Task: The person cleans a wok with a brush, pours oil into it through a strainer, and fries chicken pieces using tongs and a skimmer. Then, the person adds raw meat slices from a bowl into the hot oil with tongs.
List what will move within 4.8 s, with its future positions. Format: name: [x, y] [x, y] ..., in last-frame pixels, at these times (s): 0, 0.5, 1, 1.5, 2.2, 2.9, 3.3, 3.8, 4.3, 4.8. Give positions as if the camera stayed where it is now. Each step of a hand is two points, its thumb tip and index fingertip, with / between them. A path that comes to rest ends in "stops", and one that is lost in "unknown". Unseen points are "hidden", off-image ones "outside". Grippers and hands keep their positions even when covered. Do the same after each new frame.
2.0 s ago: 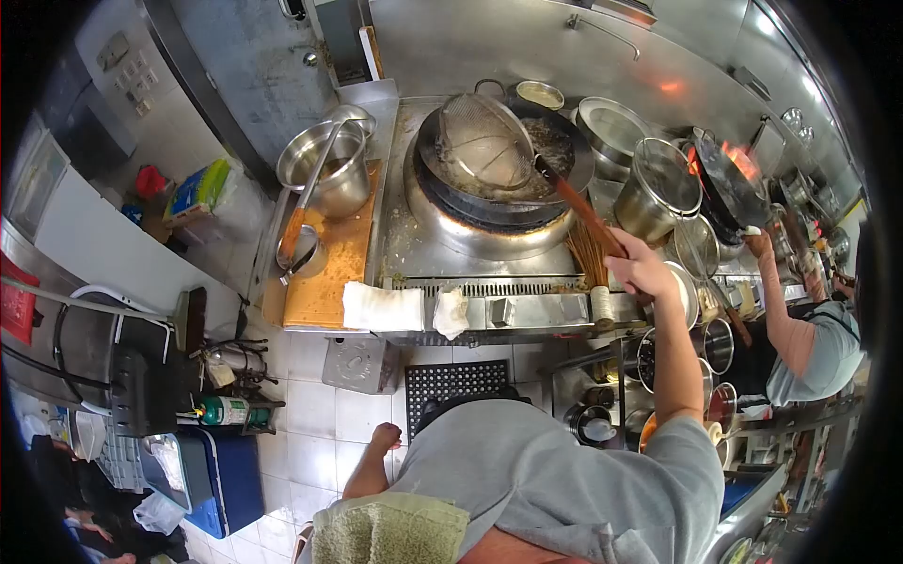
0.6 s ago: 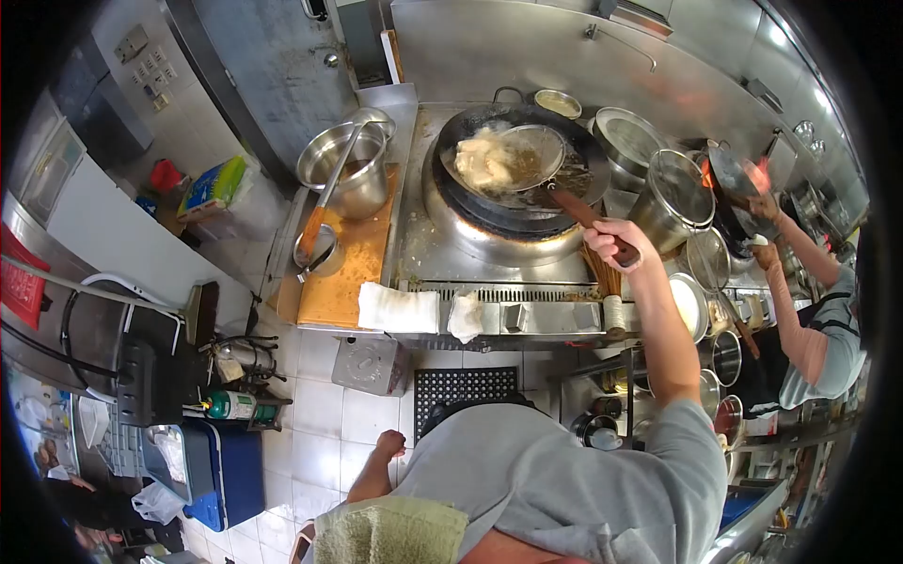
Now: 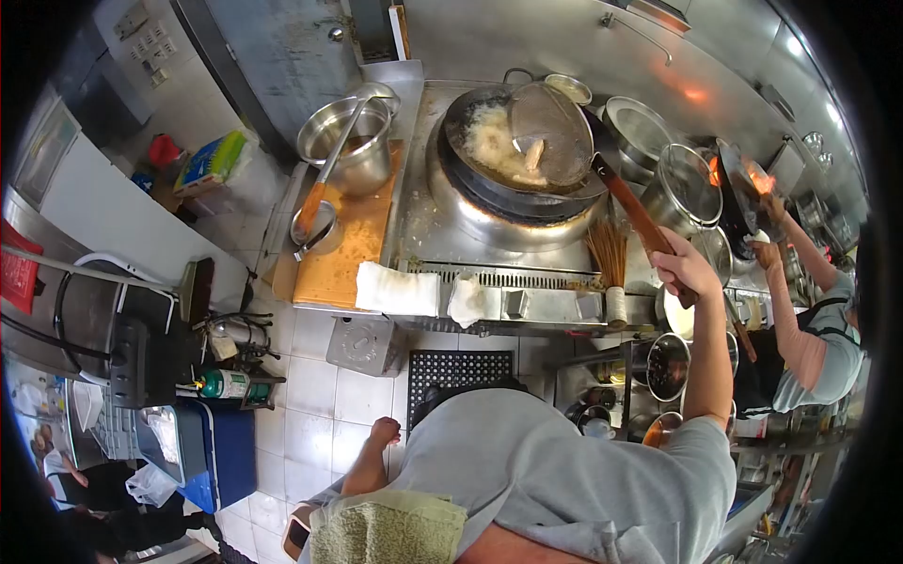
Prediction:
wire skimmer with wooden handle: [567, 147] [589, 123] [546, 146] [567, 139] [574, 133] [613, 126] [577, 161] [567, 134] [573, 154] [604, 128]
fried chicken pieces: [502, 145] [511, 151] [503, 152] [515, 157] [532, 158] [532, 158] [523, 153] [521, 153] [507, 152] [523, 148]
left hand: [397, 424]/[399, 424] [400, 426]/[401, 426] [406, 442]/[405, 447] [401, 426]/[403, 425] [400, 431]/[404, 433] [406, 428]/[407, 429] [403, 431]/[405, 433] [402, 421]/[403, 419] [400, 426]/[401, 424] [405, 417]/[405, 413]
right hand: [656, 259]/[647, 233] [645, 217]/[643, 206] [607, 195]/[598, 195] [636, 233]/[629, 222] [658, 258]/[651, 231] [646, 210]/[644, 201] [624, 216]/[618, 212] [629, 241]/[622, 221] [656, 264]/[645, 243] [661, 231]/[656, 210]

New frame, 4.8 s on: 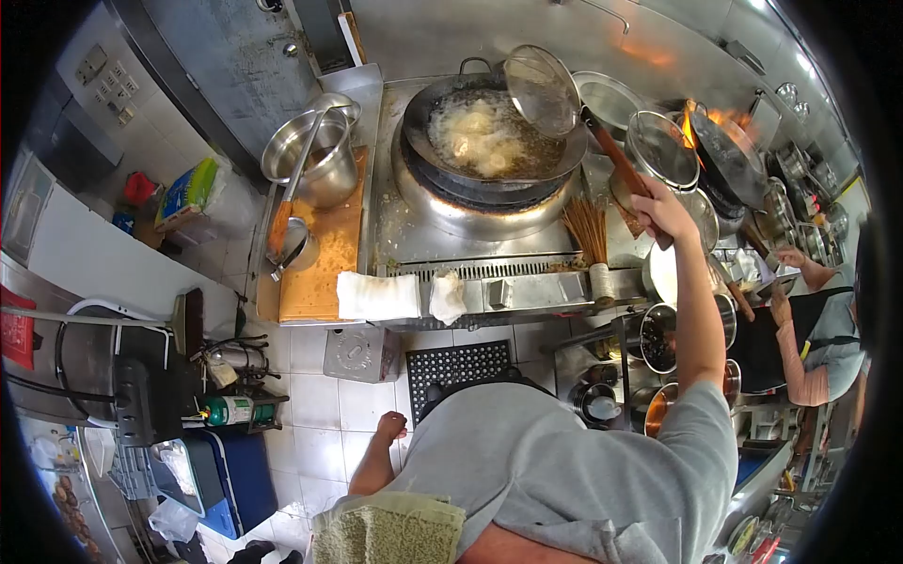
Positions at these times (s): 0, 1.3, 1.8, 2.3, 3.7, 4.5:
wire skimmer with wooden handle: [560, 104] [540, 120] [542, 114] [518, 103] [509, 121] [579, 89]
fried chicken pieces: [480, 137] [480, 147] [493, 152] [499, 143] [473, 144] [495, 144]
left hand: [405, 420]/[405, 416] [404, 416]/[405, 415] [406, 428]/[407, 427] [407, 426]/[408, 423] [412, 435]/[408, 441] [409, 442]/[409, 444]
right hand: [633, 201]/[626, 180] [639, 213]/[631, 202] [654, 233]/[648, 196] [612, 202]/[608, 171] [603, 199]/[597, 186] [627, 166]/[626, 164]

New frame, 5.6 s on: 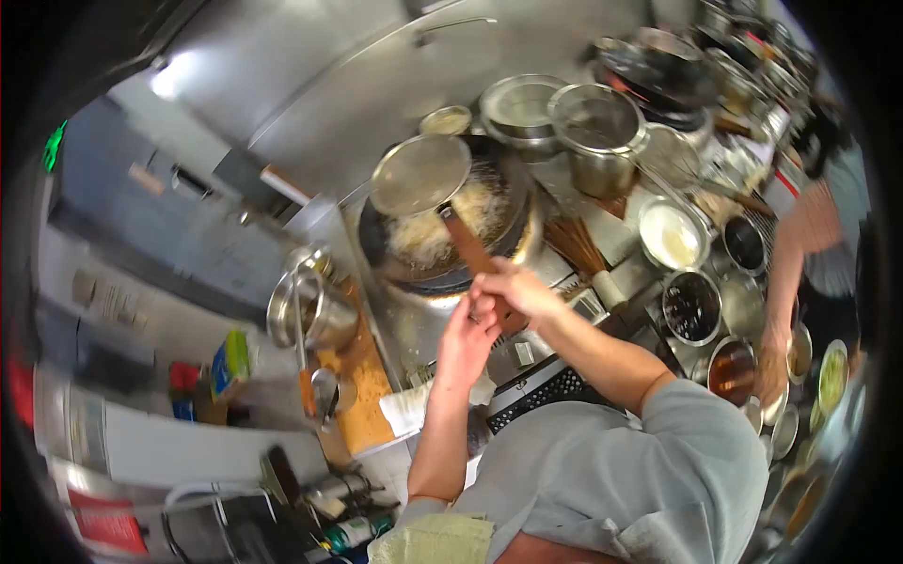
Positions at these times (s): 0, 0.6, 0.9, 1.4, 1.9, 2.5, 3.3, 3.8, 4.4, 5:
wire skimmer with wooden handle: [432, 190] [392, 220] [391, 233] [376, 240] [305, 212] [334, 229] [397, 263] [345, 235] [390, 249] [395, 232]
left hand: [460, 304]/[475, 296] [404, 328]/[416, 316] [421, 345]/[428, 332] [396, 339]/[408, 330] [339, 266]/[338, 270] [461, 228]/[454, 234] [462, 328]/[456, 347] [373, 314]/[366, 310] [383, 310]/[399, 306] [410, 302]/[423, 293]
right hand: [477, 278]/[477, 279] [592, 366]/[601, 354] [595, 351]/[600, 330] [595, 352]/[601, 347] [639, 420]/[637, 422] [611, 475]/[612, 474] [631, 490]/[628, 494] [625, 481]/[624, 486] [618, 442]/[619, 437] [632, 386]/[630, 383]

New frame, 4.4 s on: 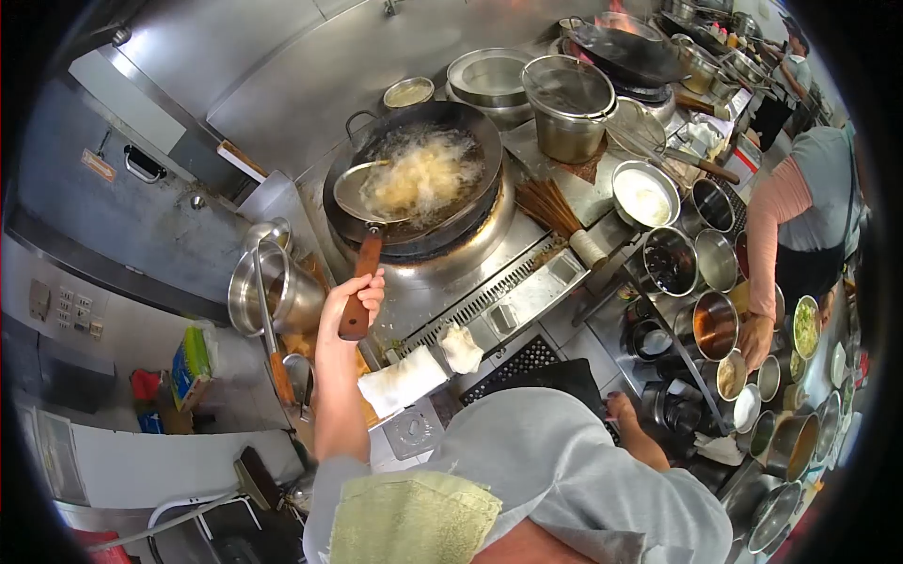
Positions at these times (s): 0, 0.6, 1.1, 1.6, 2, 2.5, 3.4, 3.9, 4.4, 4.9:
wire skimmer with wooden handle: [371, 206] [379, 186] [367, 202] [377, 201] [372, 204] [333, 179] [420, 177] [410, 178] [416, 166] [412, 171]
large mesh strainer with metal handle: [569, 87] [569, 87] [569, 87] [569, 87] [569, 87] [569, 87] [569, 87] [569, 87] [530, 66] [456, 91]
fried chicken pieces: [419, 178] [422, 167] [428, 163] [421, 166] [424, 162] [429, 163] [461, 147] [453, 158] [453, 140] [437, 140]
left hand: [365, 274]/[381, 269] [398, 260]/[410, 250] [395, 292]/[397, 281] [384, 277]/[397, 267] [382, 296]/[389, 284] [364, 274]/[360, 266] [407, 247]/[422, 244] [416, 260]/[420, 252] [421, 235]/[430, 229] [420, 232]/[436, 225]
right hand: [603, 403]/[602, 399] [611, 347]/[609, 344] [616, 363]/[615, 356] [606, 359]/[606, 352] [621, 382]/[617, 373] [613, 359]/[614, 353] [610, 361]/[609, 354] [672, 219]/[652, 218] [605, 144]/[597, 138] [551, 175]/[542, 152]

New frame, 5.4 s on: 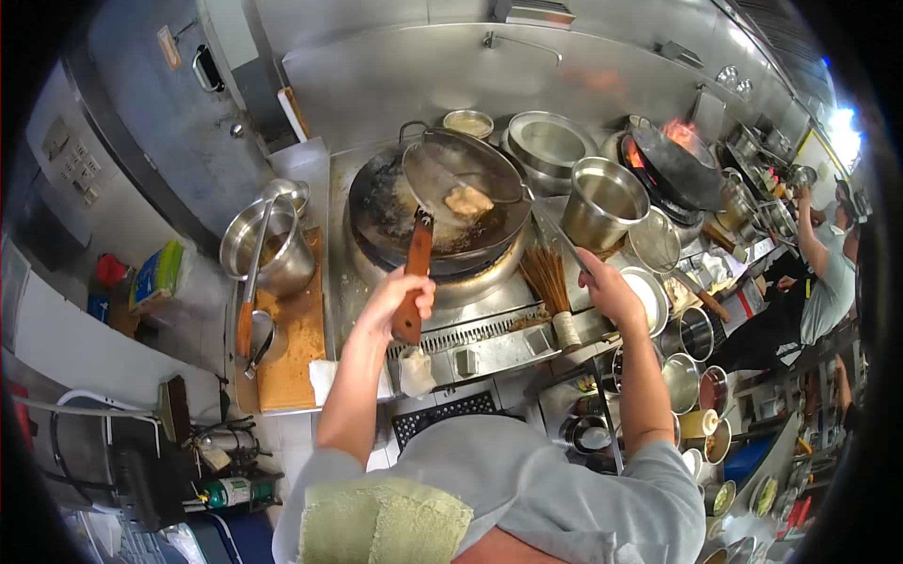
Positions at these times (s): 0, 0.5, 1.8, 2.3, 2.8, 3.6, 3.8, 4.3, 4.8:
wire skimmer with wooden handle: [430, 195] [415, 196] [417, 191] [380, 176] [410, 218] [394, 219] [383, 217] [396, 188] [393, 200]
large mesh strainer with metal handle: [477, 173] [500, 172] [498, 155] [506, 168] [490, 176] [486, 165] [459, 181] [486, 153] [479, 161]
fried chicken pieces: [468, 200] [454, 206] [462, 217] [448, 213] [456, 209] [439, 218] [437, 220] [443, 211] [446, 212]
left hand: [424, 278]/[425, 273] [405, 300]/[407, 286] [418, 274]/[418, 269] [384, 277]/[380, 271] [420, 275]/[423, 276] [404, 316]/[401, 307] [394, 314]/[390, 307] [415, 262]/[410, 259] [398, 281]/[399, 275]
right hand: [587, 280]/[580, 251] [603, 287]/[595, 256] [582, 270]/[575, 244] [585, 279]/[580, 253] [550, 286]/[547, 267] [572, 296]/[566, 270] [557, 296]/[549, 271] [534, 246]/[535, 227] [558, 272]/[554, 249]

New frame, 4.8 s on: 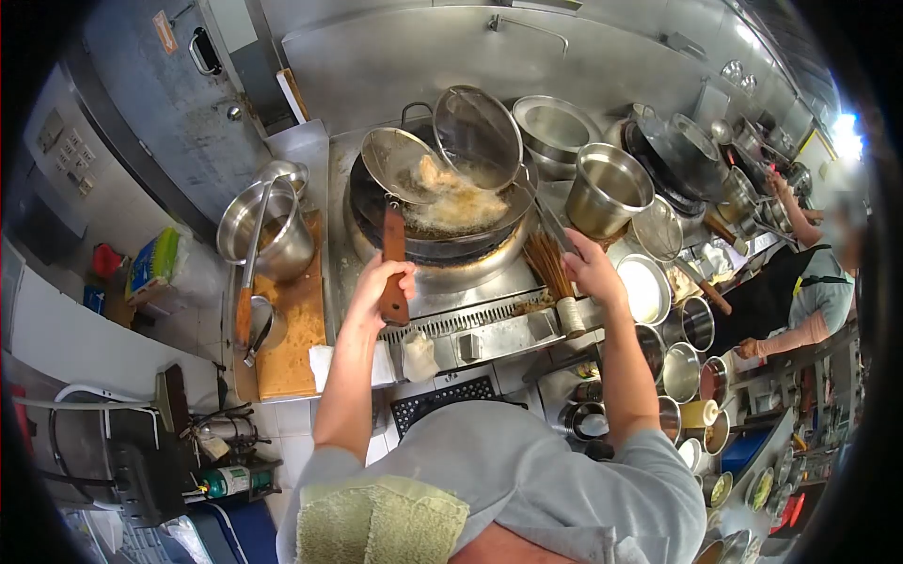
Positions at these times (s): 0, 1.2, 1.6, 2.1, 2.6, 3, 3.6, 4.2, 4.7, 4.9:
wire skimmer with wooden handle: [398, 180] [436, 203] [436, 206] [425, 215] stops
large mesh strainer with metal handle: [484, 144] [619, 175] stops
steel bowl of raw meat slices: hidden hidden hidden hidden outside outside [512, 464] [280, 483] [283, 487] [293, 458]
metal tongs: hidden hidden hidden hidden hidden hidden hidden hidden [281, 359] [320, 376]
left hand: [405, 263]/[405, 258] [411, 311]/[420, 266] [384, 313]/[401, 270] [400, 325]/[403, 286] [577, 501]/[597, 480] outside [462, 461]/[463, 460] [283, 517]/[278, 509] [294, 520]/[285, 513] [293, 494]/[286, 482]
right hand: [567, 257]/[563, 234] [661, 261]/[655, 257] [672, 312]/[651, 300] [643, 486]/[640, 478] outside outside [560, 485]/[555, 486] [264, 367]/[270, 380] [281, 366]/[276, 361] [342, 402]/[328, 390]

